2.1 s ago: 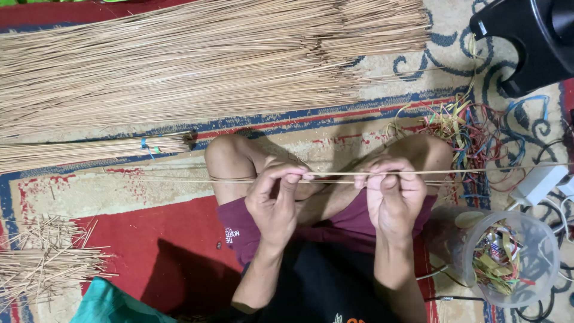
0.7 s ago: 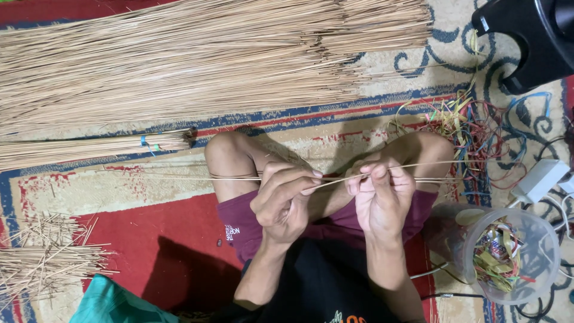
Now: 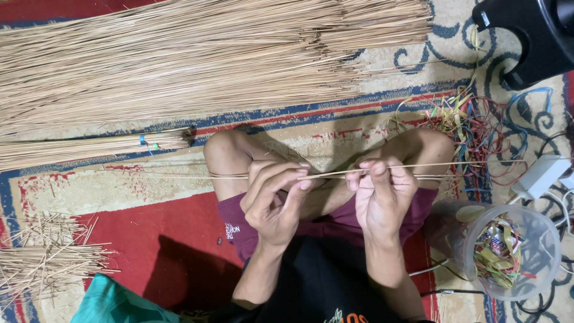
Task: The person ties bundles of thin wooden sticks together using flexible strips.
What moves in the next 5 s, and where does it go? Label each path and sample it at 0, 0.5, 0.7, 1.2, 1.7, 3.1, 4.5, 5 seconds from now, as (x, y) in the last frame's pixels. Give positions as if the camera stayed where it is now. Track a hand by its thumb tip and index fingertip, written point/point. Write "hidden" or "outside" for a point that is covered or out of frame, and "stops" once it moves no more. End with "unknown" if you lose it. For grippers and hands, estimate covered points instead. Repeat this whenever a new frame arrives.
thin wooden stick: (404, 166) (402, 167) (393, 174) (397, 169) (410, 171) (411, 169) (406, 178) (415, 169)
left hand: (311, 178)/(306, 173) (300, 170)/(298, 172) (293, 165)/(283, 167) (280, 183)/(287, 162) (310, 170)/(311, 166) (319, 169)/(316, 154) (298, 157)/(299, 160) (339, 188)/(336, 190)
right hand: (378, 164)/(367, 167) (361, 166)/(352, 170) (356, 172)/(349, 176) (371, 166)/(362, 168) (381, 167)/(371, 167) (386, 164)/(375, 163) (368, 166)/(359, 165) (387, 157)/(372, 156)

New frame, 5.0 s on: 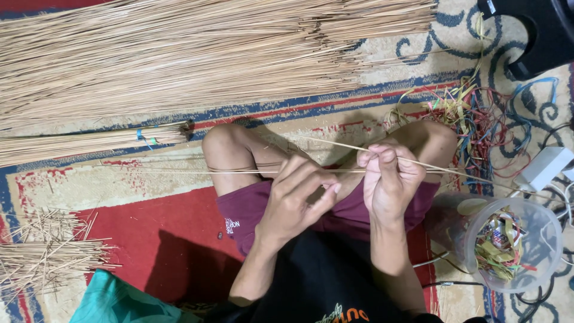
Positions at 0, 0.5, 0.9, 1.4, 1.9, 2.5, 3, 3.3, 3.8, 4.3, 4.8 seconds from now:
thin wooden stick: (417, 162) (414, 158) (415, 158) (416, 178) (417, 164) (415, 151) (408, 150) (407, 149) (404, 141) (405, 137) (408, 143)
left hand: (339, 183)/(337, 184) (317, 165)/(306, 131) (297, 157)/(303, 156) (322, 172)/(325, 170) (335, 173)/(342, 172) (337, 176)/(342, 173) (311, 160)/(315, 158) (323, 161)/(326, 162) (311, 161)/(315, 162) (317, 159)/(319, 157) (317, 173)/(323, 175)
right hand: (388, 151)/(373, 149) (392, 151)/(374, 149) (396, 156)/(378, 157) (328, 173)/(333, 169) (360, 170)/(344, 181) (382, 152)/(349, 173) (341, 163)/(330, 153) (338, 161)/(330, 168) (338, 171)/(326, 150) (336, 157)/(330, 162) (339, 166)/(338, 180)

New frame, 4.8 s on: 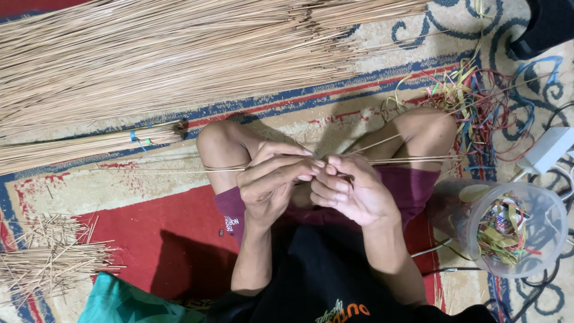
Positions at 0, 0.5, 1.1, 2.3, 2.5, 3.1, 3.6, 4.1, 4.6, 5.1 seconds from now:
thin wooden stick: (402, 135) (383, 144) (372, 155) (361, 162) (366, 165) (387, 151) (394, 152) (394, 155) (404, 148) (401, 148)
left hand: (308, 170)/(315, 172) (276, 145)/(279, 148) (240, 137)/(247, 138) (283, 158)/(270, 159) (259, 151)/(247, 150) (291, 151)/(275, 140) (308, 159)/(276, 137) (297, 153)/(276, 138) (261, 140)/(266, 139) (316, 156)/(290, 138)
right hand: (333, 161)/(333, 176) (345, 164)/(339, 171) (337, 235)/(341, 238) (323, 166)/(318, 159) (319, 169)/(314, 161) (348, 154)/(343, 146) (351, 153)/(347, 145) (348, 155)/(346, 148) (363, 147)/(359, 139) (356, 153)/(351, 145)

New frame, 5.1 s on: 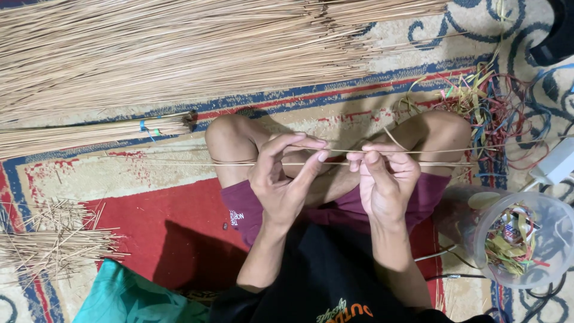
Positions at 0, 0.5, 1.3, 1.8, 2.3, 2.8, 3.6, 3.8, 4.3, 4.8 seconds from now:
thin wooden stick: (417, 152) (416, 157) (417, 163) (415, 162) (415, 165) (416, 158) (423, 157) (423, 157) (423, 171) (422, 175)
left hand: (330, 155)/(304, 136) (329, 157)/(304, 138) (301, 151)/(291, 136) (221, 154)/(243, 159) (283, 145)/(298, 150) (327, 159)/(329, 154) (299, 151)/(309, 139) (314, 154)/(320, 153) (321, 157)/(328, 160) (331, 159)/(333, 160)
right hand: (368, 154)/(364, 146) (366, 157)/(362, 150) (365, 162)/(362, 154) (373, 163)/(369, 157) (370, 165)/(367, 157) (385, 160)/(379, 157) (386, 157)/(384, 153) (383, 162)/(381, 151) (334, 169)/(337, 162) (350, 165)/(343, 161)

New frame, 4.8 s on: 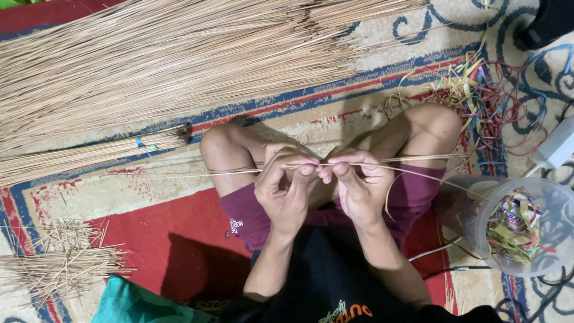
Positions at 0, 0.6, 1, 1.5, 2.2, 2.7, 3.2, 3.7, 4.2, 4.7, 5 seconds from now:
thin wooden stick: (404, 170) (405, 159) (390, 163) (392, 169) (402, 162) (407, 158) (383, 150) (362, 149) (364, 145) (363, 149) (357, 145)
left hand: (311, 161)/(315, 163) (304, 159)/(309, 158) (321, 164)/(323, 170) (309, 172)/(308, 181) (288, 150)/(288, 149) (310, 167)/(318, 152) (309, 153)/(310, 151) (299, 148)/(305, 155) (318, 153)/(323, 153) (308, 159)/(316, 162) (279, 154)/(290, 155)
right hand: (335, 165)/(329, 162) (360, 157)/(350, 155) (357, 160)/(348, 157) (348, 170)/(340, 166) (364, 160)/(358, 155) (365, 156)/(355, 152) (357, 152)/(347, 152) (370, 162)/(330, 143) (342, 151)/(335, 158) (339, 154)/(327, 149) (340, 160)/(333, 170)

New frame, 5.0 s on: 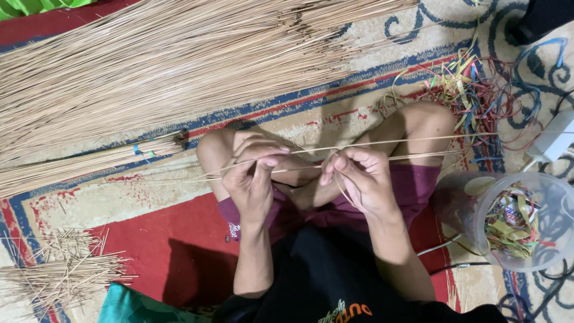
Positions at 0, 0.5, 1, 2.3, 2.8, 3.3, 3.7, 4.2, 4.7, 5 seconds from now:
thin wooden stick: (350, 145) (333, 133) (338, 143) (319, 156) (312, 152) (314, 156) (309, 158) (310, 159) (309, 156) (310, 152)
left hand: (272, 158)/(284, 158) (231, 147)/(248, 151) (289, 149)/(288, 147) (300, 152)/(308, 155) (277, 145)/(289, 150) (279, 148)/(291, 153) (287, 153)/(294, 157) (285, 154)/(294, 161) (278, 150)/(288, 159) (291, 154)/(296, 148)
right hand: (335, 161)/(328, 172) (319, 152)/(315, 160) (316, 146)/(309, 144) (333, 154)/(326, 151) (325, 162)/(326, 155) (321, 162)/(321, 160) (343, 155)/(336, 149) (326, 166)/(324, 167) (341, 166)/(331, 149) (333, 150)/(327, 148)

